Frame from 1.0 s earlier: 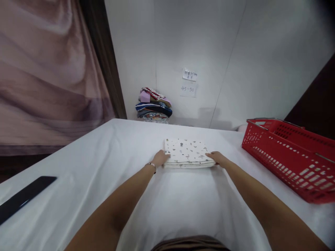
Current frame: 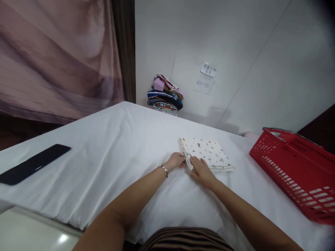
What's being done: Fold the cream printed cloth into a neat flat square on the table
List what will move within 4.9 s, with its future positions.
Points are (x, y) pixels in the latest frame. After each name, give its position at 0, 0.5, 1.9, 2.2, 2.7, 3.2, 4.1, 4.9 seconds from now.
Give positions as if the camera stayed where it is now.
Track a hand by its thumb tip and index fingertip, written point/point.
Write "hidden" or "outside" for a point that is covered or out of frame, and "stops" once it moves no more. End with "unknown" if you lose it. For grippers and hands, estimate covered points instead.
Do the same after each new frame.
left hand: (186, 159)/(187, 160) (178, 142)/(179, 141) (185, 150)/(188, 152) (187, 153)/(189, 155) (186, 155)/(189, 156) (186, 156)/(187, 157) (185, 155)/(189, 155) (193, 168)/(195, 166)
right hand: (191, 172)/(188, 159) (190, 173)/(186, 161) (190, 172)/(187, 160) (193, 166)/(192, 160) (190, 168)/(190, 165) (191, 168)/(190, 166) (189, 168)/(189, 167) (233, 166)/(232, 161)

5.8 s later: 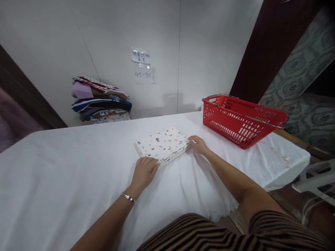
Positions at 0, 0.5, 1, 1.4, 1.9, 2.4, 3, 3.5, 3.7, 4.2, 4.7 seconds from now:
left hand: (158, 164)/(159, 162) (170, 154)/(169, 157) (169, 154)/(173, 151) (169, 152)/(171, 148) (170, 155)/(173, 152) (170, 156)/(173, 154) (172, 155)/(174, 155) (173, 154)/(173, 155) (173, 155)/(173, 157) (173, 157)/(174, 158) (161, 156)/(159, 149)
right hand: (191, 143)/(187, 141) (188, 145)/(184, 146) (186, 145)/(184, 147) (185, 145)/(182, 145) (188, 145)/(186, 146) (188, 146)/(185, 147) (189, 145)/(187, 146) (189, 145)/(187, 145) (189, 145)/(187, 145) (180, 146)/(178, 142) (175, 145)/(176, 145)

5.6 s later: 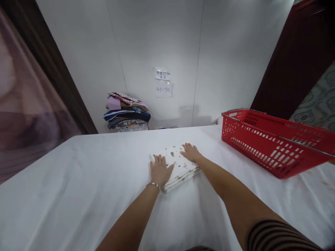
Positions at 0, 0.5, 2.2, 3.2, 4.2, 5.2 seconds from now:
left hand: (172, 164)/(163, 157) (172, 164)/(163, 157) (159, 160)/(154, 159) (155, 167)/(149, 160) (198, 165)/(198, 163) (165, 172)/(167, 170)
right hand: (180, 152)/(183, 145) (170, 153)/(172, 146) (194, 151)/(197, 153) (201, 157)/(199, 160) (201, 163)/(200, 159) (192, 164)/(189, 163)

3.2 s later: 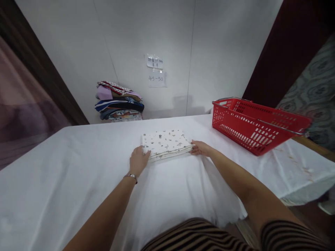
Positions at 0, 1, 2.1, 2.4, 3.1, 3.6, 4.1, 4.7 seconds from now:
left hand: (150, 151)/(144, 146) (189, 148)/(189, 147) (159, 155)/(161, 153) (160, 154)/(161, 155) (159, 154)/(163, 153) (160, 156)/(164, 156) stops
right hand: (192, 141)/(190, 144) (192, 147)/(191, 143) (184, 147)/(181, 147) (179, 149)/(177, 150) (178, 149)/(177, 150) (179, 150)/(176, 152) stops

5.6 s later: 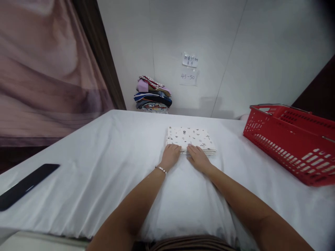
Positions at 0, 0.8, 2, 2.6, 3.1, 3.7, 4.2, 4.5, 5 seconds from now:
left hand: (179, 150)/(181, 149) (166, 146)/(166, 152) (166, 150)/(166, 153) (165, 150)/(165, 154) (167, 148)/(166, 154) stops
right hand: (188, 157)/(185, 148) (175, 152)/(172, 149) (169, 149)/(170, 152) (169, 150)/(168, 151) (174, 143)/(169, 143) (169, 139)/(167, 137) (168, 139)/(166, 137) (185, 133)/(184, 132) (210, 147)/(214, 151)

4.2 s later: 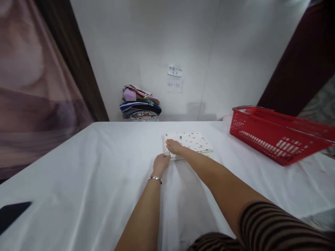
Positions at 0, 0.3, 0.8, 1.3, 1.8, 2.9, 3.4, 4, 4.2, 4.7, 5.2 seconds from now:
left hand: (169, 156)/(168, 161) (169, 155)/(168, 160) (169, 155)/(168, 161) (169, 155)/(168, 161) (168, 155)/(167, 160) (176, 155)/(177, 155) (178, 157)/(180, 152) (175, 158)/(183, 154) (176, 158)/(182, 154) (176, 161)/(184, 158) (193, 165)/(193, 154)
right hand: (166, 146)/(164, 145) (183, 137)/(182, 137) (208, 148)/(212, 151) (207, 149)/(214, 152) (208, 148)/(211, 150) (204, 151)/(201, 150) (203, 154)/(198, 150) (206, 155)/(198, 151) (207, 154)/(198, 151) (208, 156)/(201, 152) (209, 157)/(201, 153)

